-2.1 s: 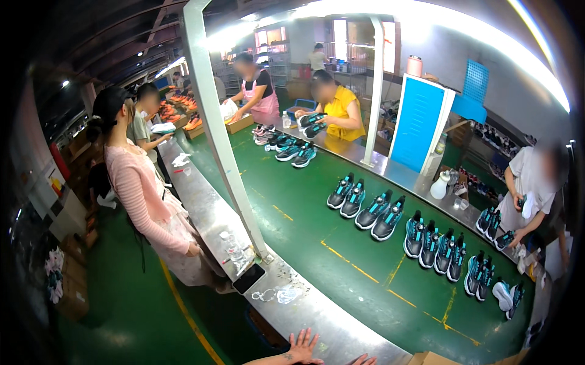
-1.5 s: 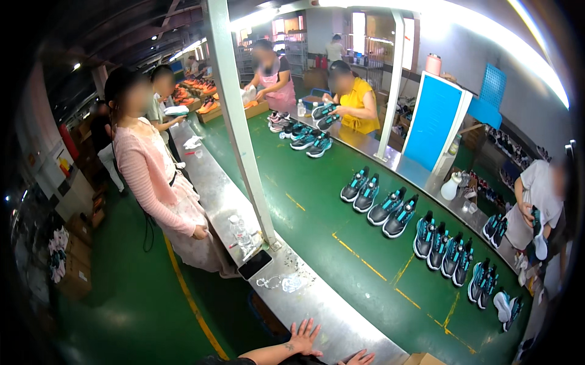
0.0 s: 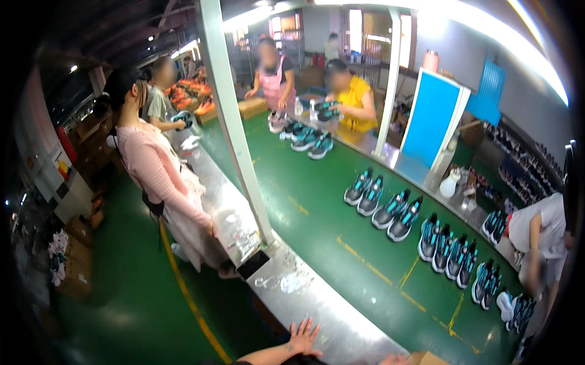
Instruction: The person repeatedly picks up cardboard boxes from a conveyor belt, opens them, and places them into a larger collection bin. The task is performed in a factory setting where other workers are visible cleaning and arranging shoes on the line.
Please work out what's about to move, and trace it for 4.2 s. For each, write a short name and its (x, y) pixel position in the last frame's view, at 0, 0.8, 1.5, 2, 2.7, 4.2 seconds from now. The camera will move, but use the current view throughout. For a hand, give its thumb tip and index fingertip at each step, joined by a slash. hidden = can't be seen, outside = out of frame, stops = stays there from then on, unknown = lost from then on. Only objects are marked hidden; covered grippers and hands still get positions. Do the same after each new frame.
brown 361° kids shoe box: (252, 108) (252, 108) (252, 108) (252, 108) (387, 215) (439, 334)
right hand: (386, 356)/(396, 357) (344, 360)/(370, 354) (343, 356)/(368, 351) (343, 357)/(367, 351) (352, 342)/(375, 344) outside

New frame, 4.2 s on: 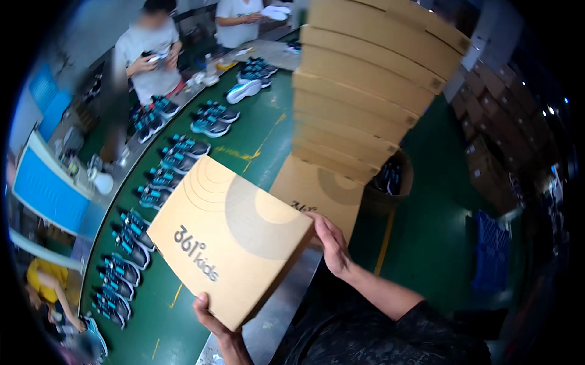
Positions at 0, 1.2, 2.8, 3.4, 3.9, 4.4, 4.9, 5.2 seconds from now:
brown 361° kids shoe box: (229, 239) (297, 206) hidden hidden hidden hidden hidden hidden
left hand: (203, 295)/(210, 272) (315, 241)/(307, 239) (282, 310)/(257, 327) (291, 307)/(260, 325) stops
right hand: (319, 219)/(303, 215) (346, 261)/(343, 255) (293, 268)/(276, 241) (298, 272)/(281, 242) unknown

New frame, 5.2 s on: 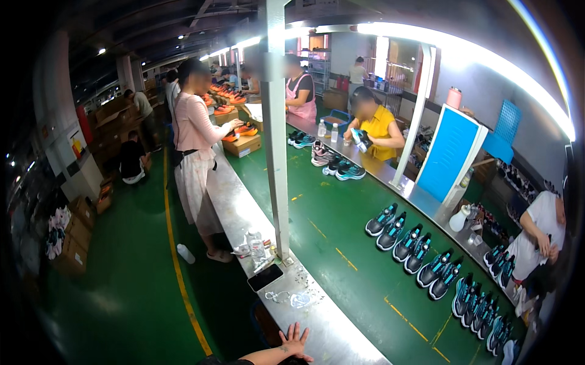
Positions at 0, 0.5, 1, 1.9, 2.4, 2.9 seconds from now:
left hand: (312, 360)/(306, 330) (313, 359)/(306, 328) (314, 358)/(309, 328) (311, 361)/(306, 330) (308, 361)/(299, 326) (268, 343)/(266, 337)

